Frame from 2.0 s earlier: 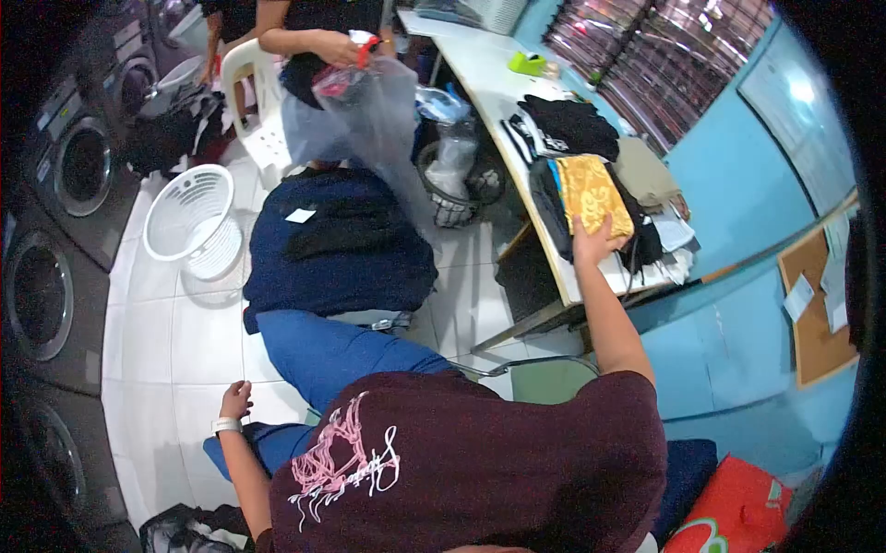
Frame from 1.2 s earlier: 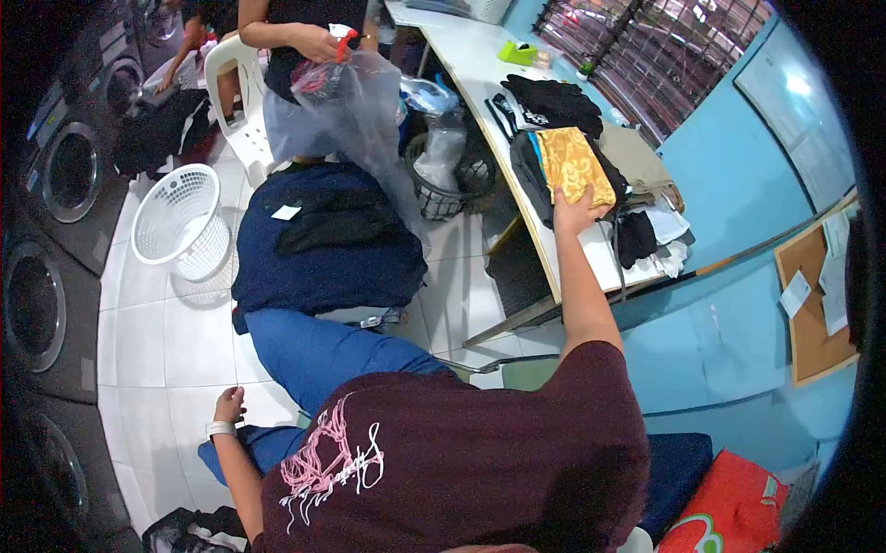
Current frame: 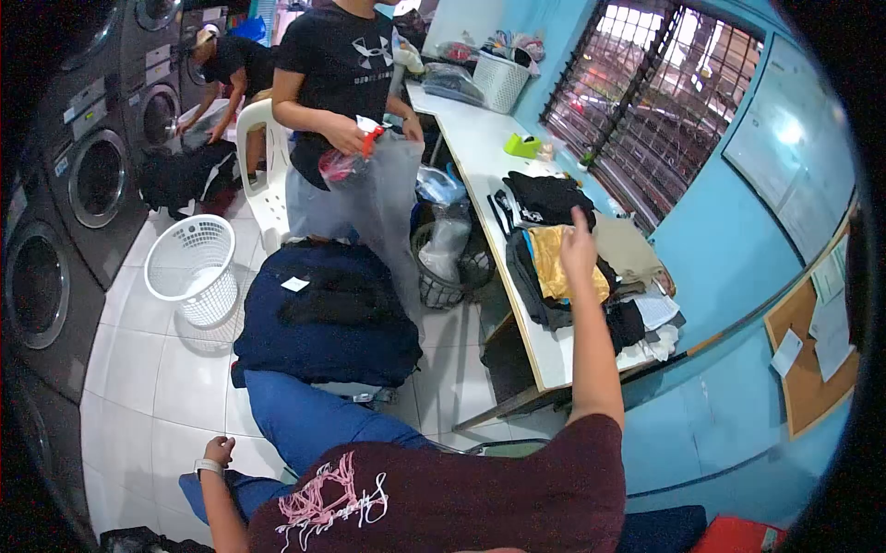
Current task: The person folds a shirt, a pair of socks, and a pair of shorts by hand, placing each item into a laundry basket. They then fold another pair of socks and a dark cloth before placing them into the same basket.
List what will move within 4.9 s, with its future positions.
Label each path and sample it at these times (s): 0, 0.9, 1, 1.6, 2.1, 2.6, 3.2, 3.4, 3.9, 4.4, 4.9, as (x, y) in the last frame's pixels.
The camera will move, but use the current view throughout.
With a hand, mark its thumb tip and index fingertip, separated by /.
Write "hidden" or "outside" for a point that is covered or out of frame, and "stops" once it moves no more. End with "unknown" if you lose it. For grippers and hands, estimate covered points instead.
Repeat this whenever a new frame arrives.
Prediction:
left hand: (232, 439)/(227, 439) (303, 479)/(287, 476) (307, 491)/(296, 483) (284, 498)/(283, 485) unknown
right hand: (562, 230)/(576, 213) (528, 342)/(506, 313) (526, 342)/(508, 322) (528, 340)/(521, 329) unknown

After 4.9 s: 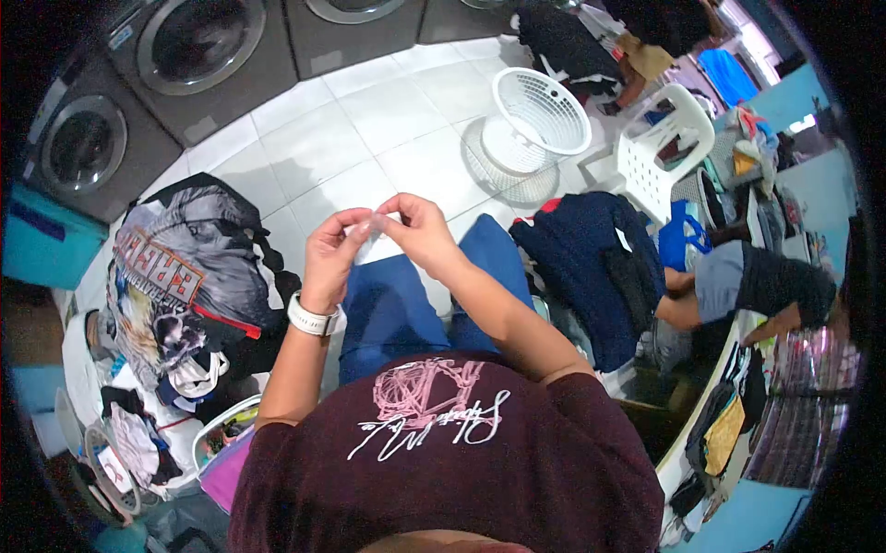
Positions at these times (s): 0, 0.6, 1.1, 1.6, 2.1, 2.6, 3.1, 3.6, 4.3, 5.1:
small white paper tag: (368, 241) (387, 278) (443, 255) (434, 225) (412, 240) (404, 252) (388, 224) (400, 210) (428, 185) hidden
round white laundry basket: (536, 120) (536, 120) (536, 120) (536, 120) (528, 121) (459, 132) (420, 141) stops
left hand: (367, 228)/(369, 213) (374, 251)/(375, 246) (447, 229)/(447, 229) (434, 209)/(430, 204) (414, 229)/(411, 229) (410, 233)/(407, 233) (386, 206)/(385, 206) (397, 193)/(393, 192) (419, 187)/(410, 177) (161, 360)/(169, 375)
right hand: (376, 222)/(380, 219) (389, 249)/(393, 253) (485, 255)/(490, 231) (521, 168)/(518, 174) (537, 141)/(531, 145) (481, 174)/(476, 175) (446, 175)/(445, 193) (439, 187)/(434, 196) (439, 178)/(435, 184) (430, 201)/(428, 206)

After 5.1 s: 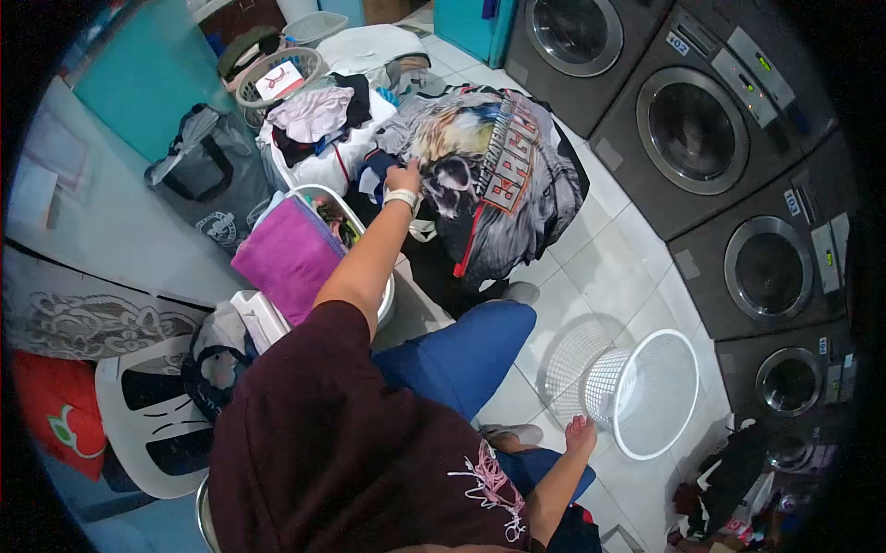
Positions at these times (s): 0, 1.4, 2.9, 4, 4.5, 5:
gray graphic-print shirt: (491, 173) (528, 428) (501, 464) (574, 429) (508, 434) (507, 435)
left hand: (417, 160)/(399, 167) (498, 395)/(522, 391) (407, 279)/(415, 285) (514, 235)/(499, 232) (453, 265)/(452, 263) (539, 385)/(547, 372)
right hand: (591, 417)/(585, 416) (551, 474)/(559, 449) outside outside outside (487, 549)/(489, 544)

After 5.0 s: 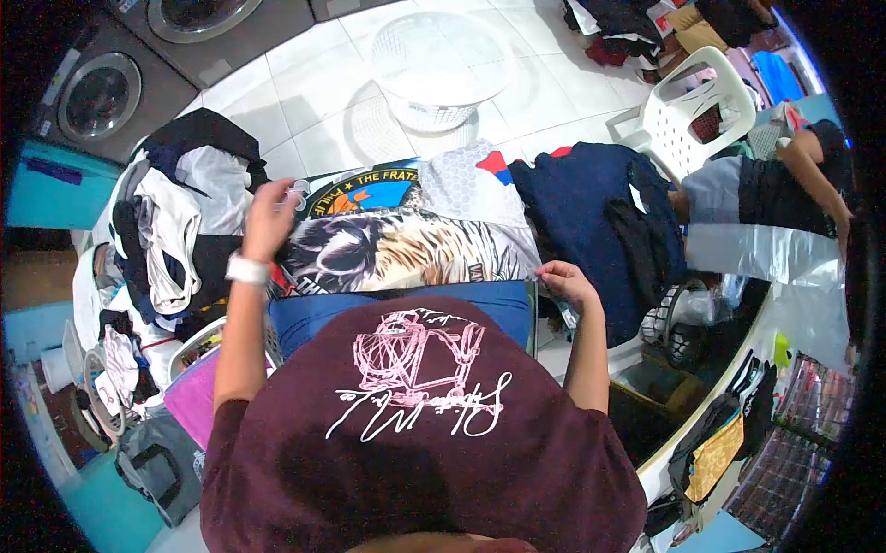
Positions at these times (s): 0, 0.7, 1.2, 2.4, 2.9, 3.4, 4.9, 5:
gray graphic-print shirt: (401, 228) (398, 209) (368, 226) (405, 221) (396, 224) (401, 219) (384, 273) (384, 273)
left hand: (298, 198)/(293, 186) (460, 261)/(468, 254) (256, 233)/(261, 220) (275, 200)/(270, 188) (275, 199)/(270, 188) (278, 193)/(273, 181) (311, 285)/(320, 266) (315, 278)/(330, 250)
right hand: (543, 277)/(538, 273) (547, 255)/(542, 250) (510, 213)/(513, 202) (529, 287)/(533, 278) (508, 411)/(510, 414) (500, 414)/(503, 419) (642, 266)/(676, 268) (749, 487)/(776, 496)

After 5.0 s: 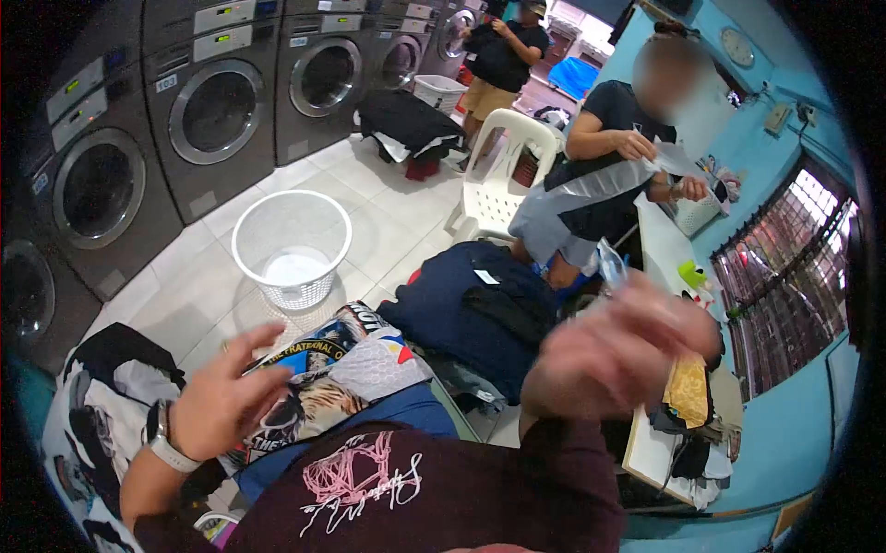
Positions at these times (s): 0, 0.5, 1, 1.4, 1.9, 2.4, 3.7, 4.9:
gray graphic-print shirt: (321, 376) (321, 376) (321, 376) (305, 387) (301, 393) (299, 397) (293, 381) (299, 396)

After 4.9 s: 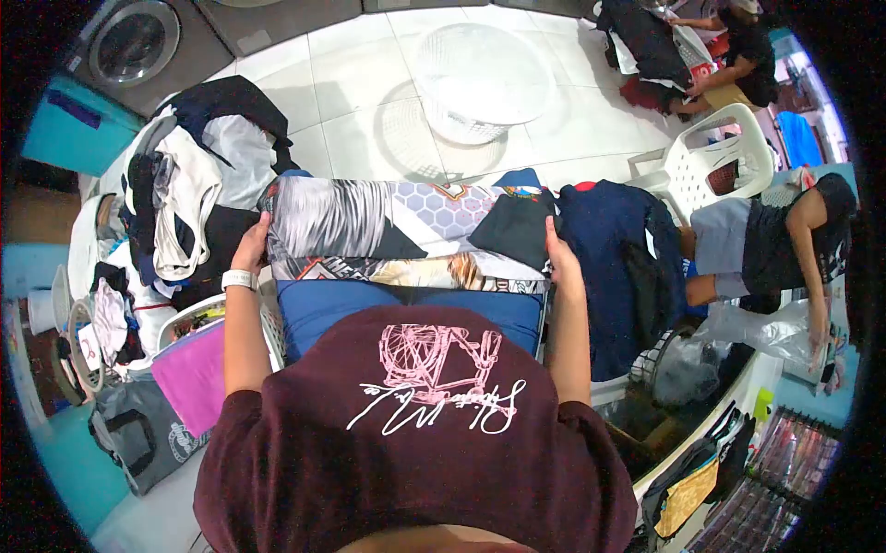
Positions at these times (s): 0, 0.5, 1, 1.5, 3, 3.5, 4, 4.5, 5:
gray graphic-print shirt: (408, 231) (392, 234) (367, 230) (411, 228) (432, 229) (429, 229) (445, 228) (508, 236) (497, 236)
left hand: (267, 210)/(277, 220) (234, 203)/(245, 199) (221, 194)/(226, 188) (294, 210)/(289, 208) (370, 233)/(370, 205) (298, 216)/(292, 213) (329, 207)/(328, 185) (483, 244)/(475, 210) (447, 217)/(456, 222)
right hand: (549, 217)/(541, 238) (550, 225)/(542, 223) (531, 225)/(525, 215) (537, 231)/(529, 220) (465, 267)/(472, 228) (549, 190)/(550, 201) (594, 201)/(576, 201) (556, 228)/(547, 224) (549, 218)/(543, 215)

